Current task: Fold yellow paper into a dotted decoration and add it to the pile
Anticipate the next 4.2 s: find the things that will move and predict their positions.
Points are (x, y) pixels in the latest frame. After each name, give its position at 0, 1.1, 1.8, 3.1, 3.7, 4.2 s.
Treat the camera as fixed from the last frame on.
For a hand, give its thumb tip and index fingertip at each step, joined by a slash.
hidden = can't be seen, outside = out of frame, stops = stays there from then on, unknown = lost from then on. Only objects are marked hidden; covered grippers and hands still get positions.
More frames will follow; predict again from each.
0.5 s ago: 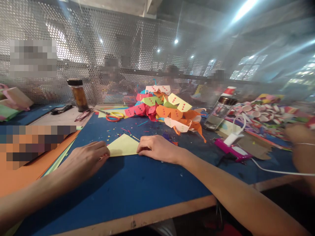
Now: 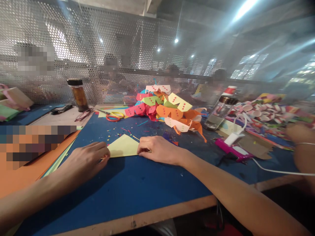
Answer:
left hand: (107, 155)/(106, 160) (105, 161)/(121, 158) (105, 157)/(117, 157) (106, 154)/(106, 159) (103, 155)/(104, 159) (101, 155)/(103, 160)
right hand: (142, 152)/(140, 157) (140, 154)/(129, 156) (141, 156)/(135, 155) (143, 154)/(141, 156) stops

